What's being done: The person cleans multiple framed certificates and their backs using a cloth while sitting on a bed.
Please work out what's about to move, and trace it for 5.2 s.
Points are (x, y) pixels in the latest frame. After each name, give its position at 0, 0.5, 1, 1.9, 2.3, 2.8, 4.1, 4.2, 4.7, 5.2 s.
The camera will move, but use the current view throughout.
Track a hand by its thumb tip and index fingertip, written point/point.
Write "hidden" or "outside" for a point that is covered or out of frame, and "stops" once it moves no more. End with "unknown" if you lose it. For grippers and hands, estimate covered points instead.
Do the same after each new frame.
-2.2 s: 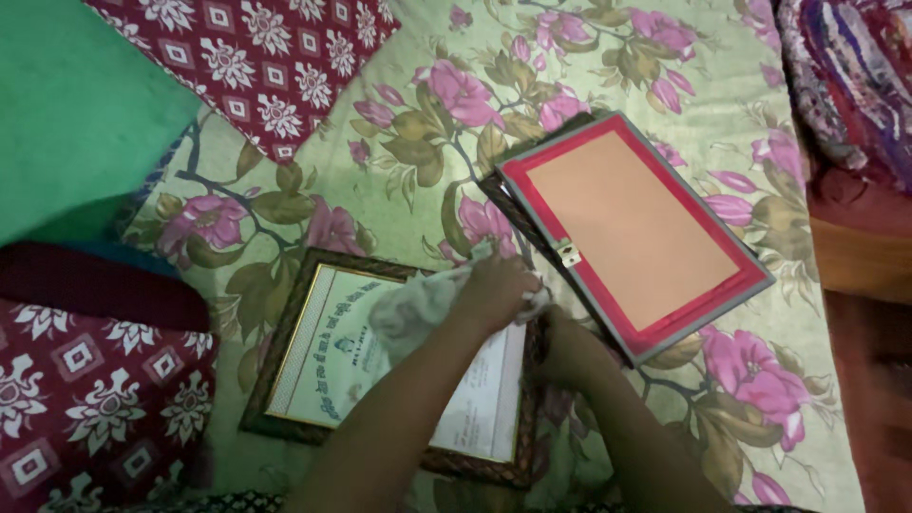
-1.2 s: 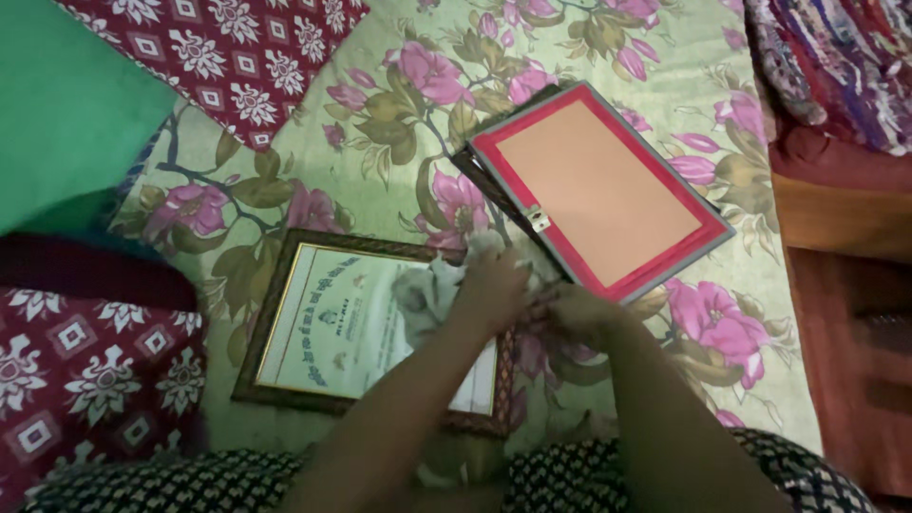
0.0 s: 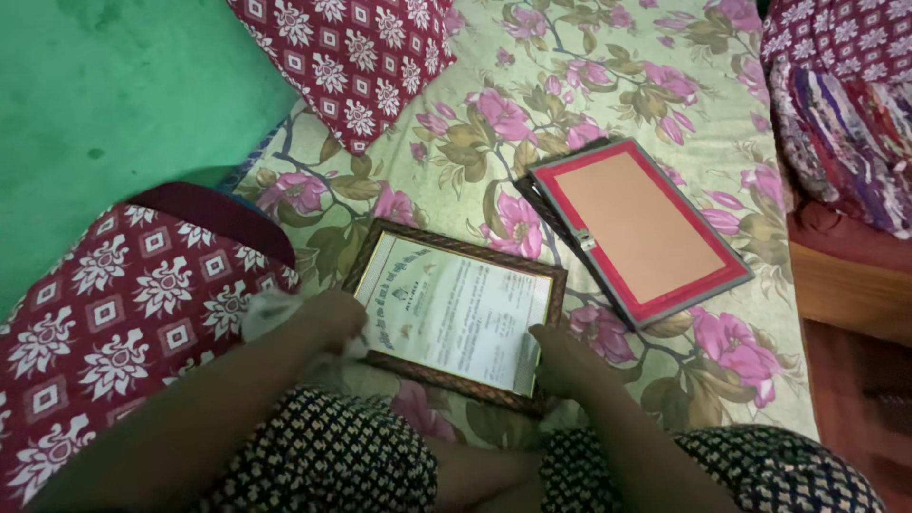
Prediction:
white cleaning cloth: (292, 325) (340, 331) (359, 296) (375, 270) (361, 322) (412, 286) (497, 328) (468, 305) (455, 286) (463, 271)
left hand: (337, 342)/(347, 335) (349, 348)/(358, 291) (379, 289)/(371, 250) (379, 259)/(375, 233) (379, 298)/(376, 284) (438, 310)/(446, 272) (516, 363)/(513, 326) (476, 324)/(461, 298) (474, 303)/(463, 264) (485, 289)/(486, 271)
right hand: (543, 371)/(534, 332) (513, 373)/(511, 320) (512, 370)/(501, 313) (513, 371)/(503, 313) (525, 397)/(530, 352) (566, 381)/(556, 339) (555, 375)/(555, 337) (563, 367)/(556, 330) (565, 363)/(562, 336) (571, 358)/(563, 331)

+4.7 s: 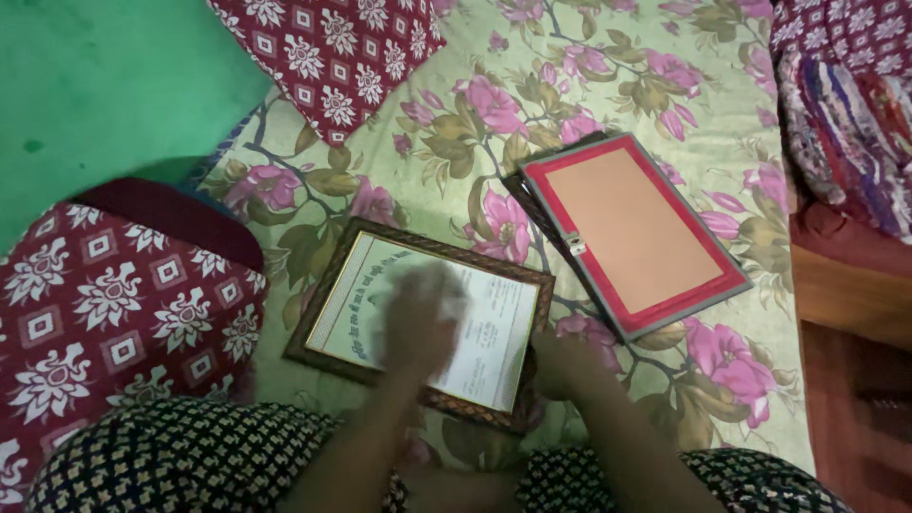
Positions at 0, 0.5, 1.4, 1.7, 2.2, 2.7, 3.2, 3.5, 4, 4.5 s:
white cleaning cloth: (430, 295) (439, 279) (466, 281) (326, 294) (352, 264) (319, 249) (195, 292) (337, 280) (343, 296) (486, 401)
brown-framed certificate with black-bordered back: (423, 321) (427, 327) (425, 332) (432, 329) (444, 308) (462, 230) (439, 290) (443, 306) (444, 304) (433, 297)
left hand: (451, 313)/(440, 271) (463, 300)/(464, 279) (478, 299)/(494, 294) (355, 260)/(344, 257) (366, 228)/(370, 245) (336, 202)/(334, 180) (253, 270)/(226, 245) (381, 258)/(362, 238) (389, 289)/(374, 274) (536, 420)/(540, 404)
right hand: (546, 380)/(544, 349) (552, 374)/(546, 343) (542, 354)/(546, 332) (539, 334)/(547, 312) (568, 297)/(567, 307) (601, 274)/(613, 279) (561, 353)/(549, 326) (550, 369)/(538, 350) (549, 372)/(550, 343) (551, 371)/(550, 352)

